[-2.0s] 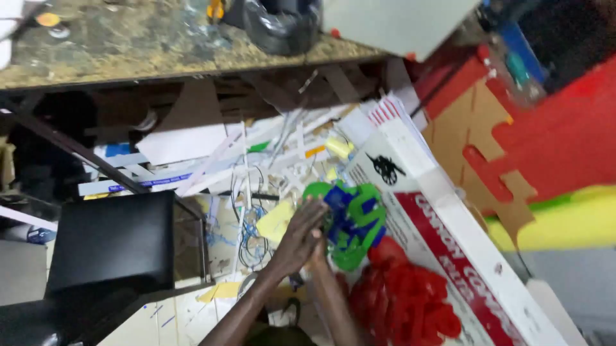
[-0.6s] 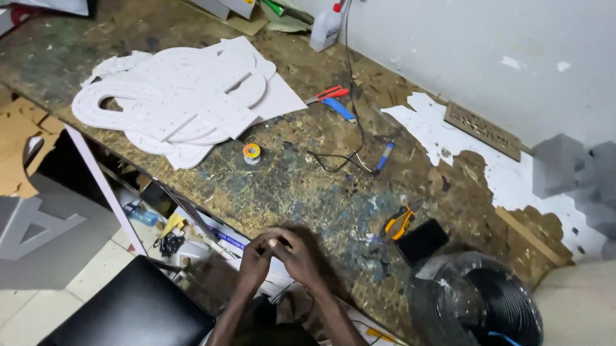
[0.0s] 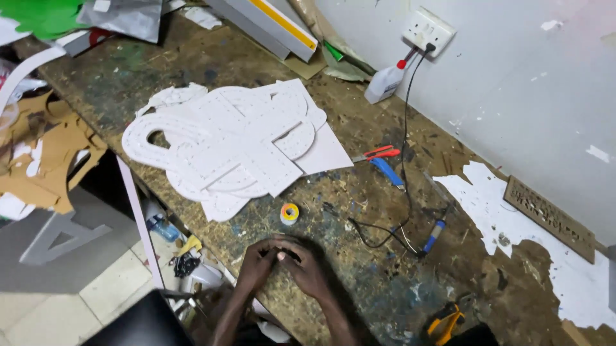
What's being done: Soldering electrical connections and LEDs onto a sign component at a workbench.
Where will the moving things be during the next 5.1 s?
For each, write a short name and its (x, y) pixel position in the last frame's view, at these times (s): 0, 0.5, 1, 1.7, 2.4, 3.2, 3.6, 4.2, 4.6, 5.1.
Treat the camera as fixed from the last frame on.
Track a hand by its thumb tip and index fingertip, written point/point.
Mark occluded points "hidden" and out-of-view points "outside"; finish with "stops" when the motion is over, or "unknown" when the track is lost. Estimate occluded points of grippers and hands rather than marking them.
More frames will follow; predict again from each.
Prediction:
white cross-shaped LED sign panel: (245, 139) (244, 136) (241, 126) (360, 249) (314, 231) (321, 240) (327, 245) (320, 239) stops
small solder spool with orange label: (289, 213) (289, 213) (286, 215) (370, 324) hidden hidden (353, 285) (351, 279) (339, 252) (348, 230)
left hand: (275, 247)/(286, 243) (268, 194)/(271, 196) (257, 180)/(263, 177) (310, 305)/(317, 296) (277, 292)/(293, 277) (306, 295)/(298, 275) (308, 298)/(299, 283) (308, 275)/(311, 257) (331, 259)/(342, 243) (341, 232)/(351, 227)
right hand: (279, 253)/(270, 242) (286, 179)/(300, 166) (274, 216)/(286, 196) (385, 309)/(400, 303) (360, 282)/(354, 288) (337, 273)/(345, 262) (341, 286)/(354, 274) (350, 276)/(352, 266) (336, 255)/(349, 242) (333, 241)/(369, 234)

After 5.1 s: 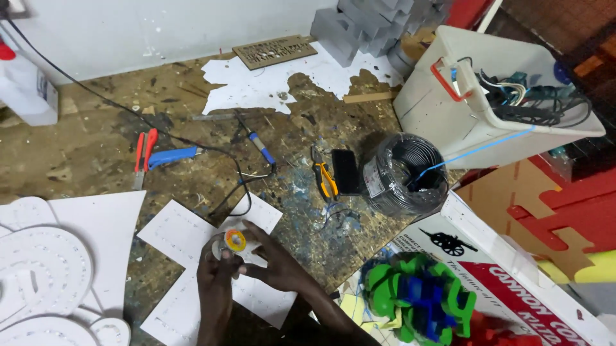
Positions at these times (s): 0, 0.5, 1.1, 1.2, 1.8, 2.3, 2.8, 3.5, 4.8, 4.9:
small solder spool with orange label: (231, 242) (217, 238) (222, 255) (221, 262) (183, 265) (247, 239) (270, 215) (290, 184) (246, 235) (241, 237)
left hand: (230, 250)/(227, 234) (214, 246)/(208, 234) (211, 264)/(223, 259) (209, 272)/(222, 266) (170, 270)/(176, 275) (264, 247)/(235, 227) (258, 247)/(259, 228) (225, 254)/(230, 239) (256, 247)/(242, 230) (251, 248)/(240, 234)
right hand: (239, 267)/(244, 221) (263, 240)/(257, 242) (297, 235)/(291, 235) (296, 238)/(291, 240) (327, 185)/(324, 182) (269, 233)/(247, 212) (280, 214)/(272, 205) (301, 180)/(296, 187) (259, 241)/(244, 205) (257, 249)/(245, 205)

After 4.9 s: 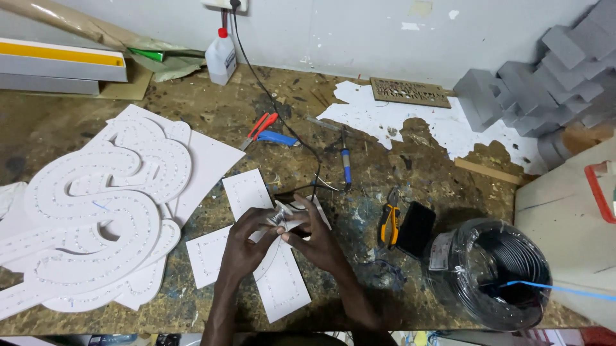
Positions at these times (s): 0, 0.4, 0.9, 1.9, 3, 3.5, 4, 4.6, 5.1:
small solder spool with orange label: (279, 216) (266, 214) (254, 210) (268, 210) (268, 230) (266, 224) (269, 225) (248, 202) (271, 215)
left hand: (280, 229)/(279, 212) (265, 222)/(262, 210) (246, 217)/(246, 208) (253, 219)/(260, 197) (260, 238)/(264, 220) (262, 232)/(261, 217) (268, 232)/(266, 220) (230, 208)/(234, 195) (254, 215)/(269, 202)
right hand: (285, 234)/(299, 195) (293, 224)/(286, 219) (288, 223)/(282, 221) (267, 231)/(258, 223) (295, 208)/(290, 206) (271, 235)/(270, 220) (270, 208)/(269, 208) (267, 222)/(264, 221) (278, 215)/(275, 208)

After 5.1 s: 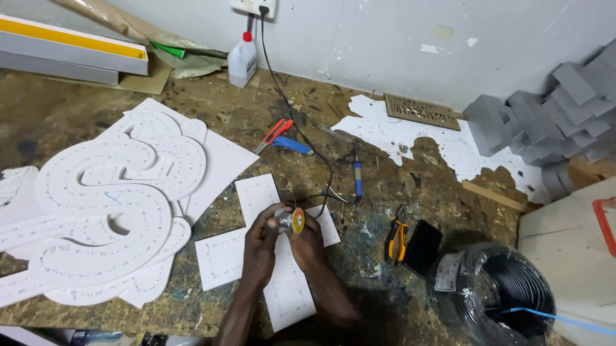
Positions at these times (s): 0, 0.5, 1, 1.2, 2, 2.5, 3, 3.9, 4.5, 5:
small solder spool with orange label: (291, 221) (295, 230) (278, 229) (280, 233) (257, 204) (278, 219) (276, 228) (256, 218) (272, 218) (259, 223)
left hand: (275, 219)/(288, 207) (287, 235)/(293, 216) (276, 238)/(278, 222) (278, 241)/(278, 223) (236, 209)/(247, 195) (268, 224)/(270, 204) (272, 234)/(274, 219) (264, 227)/(255, 210) (262, 223)/(264, 215) (250, 220)/(253, 221)
right hand: (292, 221)/(289, 214) (298, 207)/(288, 202) (293, 205)/(285, 203) (279, 207)/(275, 204) (271, 228)/(268, 229) (276, 217)/(277, 210) (282, 213)/(277, 212) (262, 219)/(266, 222) (274, 229)/(269, 230) (283, 233)/(261, 227)

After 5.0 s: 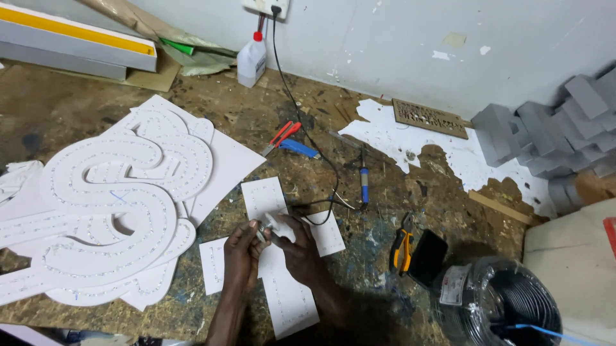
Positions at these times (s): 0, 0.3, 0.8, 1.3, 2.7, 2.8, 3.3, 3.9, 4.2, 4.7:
small solder spool with orange label: (265, 227) (272, 233) (241, 237) (205, 226) (227, 211) stops
length of thin solder wire: hidden hidden hidden (229, 224) (280, 220) (278, 225) (289, 246) (298, 239) (304, 242) (295, 245)
left hand: (255, 224)/(258, 224) (262, 229)/(269, 224) (239, 242)/(235, 234) (197, 225)/(191, 220) (238, 230)/(220, 215) (253, 236)/(256, 227) (276, 246)/(276, 249) (266, 246)/(266, 249) (272, 246)/(273, 248) (277, 247)/(277, 245)
right hand: (288, 238)/(267, 231) (274, 240)/(274, 216) (249, 245)/(244, 222) (256, 231)/(253, 223) (310, 244)/(304, 237) (305, 244)/(299, 236) (307, 249)/(304, 246) (338, 239)/(332, 240) (362, 241)/(353, 239) (323, 266)/(317, 260)

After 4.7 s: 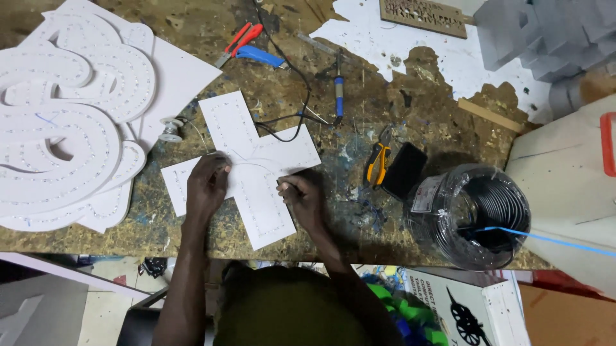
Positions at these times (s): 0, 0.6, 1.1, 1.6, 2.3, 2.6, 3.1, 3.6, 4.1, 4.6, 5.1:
blue-handled soldering iron: (339, 95) (339, 95) (339, 95) (339, 95) (339, 95) (339, 95) (339, 95) (334, 99) (338, 102) (320, 130) (353, 111)
length of thin solder wire: (252, 163) (216, 187) (222, 185) (218, 171) (236, 167) (248, 158) (254, 155) (223, 150) (231, 154) (230, 145) (234, 154)
left hand: (230, 166)/(230, 163) (257, 196)/(257, 190) (211, 189)/(215, 186) (197, 181)/(198, 181) (229, 162)/(234, 158) (240, 154)/(245, 153) (259, 170)/(260, 176) (268, 152)/(265, 150) (274, 144)/(273, 153) (229, 149)/(228, 152) (224, 158)/(224, 157)
right hand: (285, 184)/(281, 179) (265, 194)/(260, 192) (243, 187)/(238, 175) (251, 173)/(241, 166) (251, 175)/(241, 171) (255, 166)/(253, 161) (265, 166)/(263, 172) (336, 123)/(335, 119) (343, 109)/(344, 98) (317, 142)/(312, 135) (344, 117)/(342, 106)

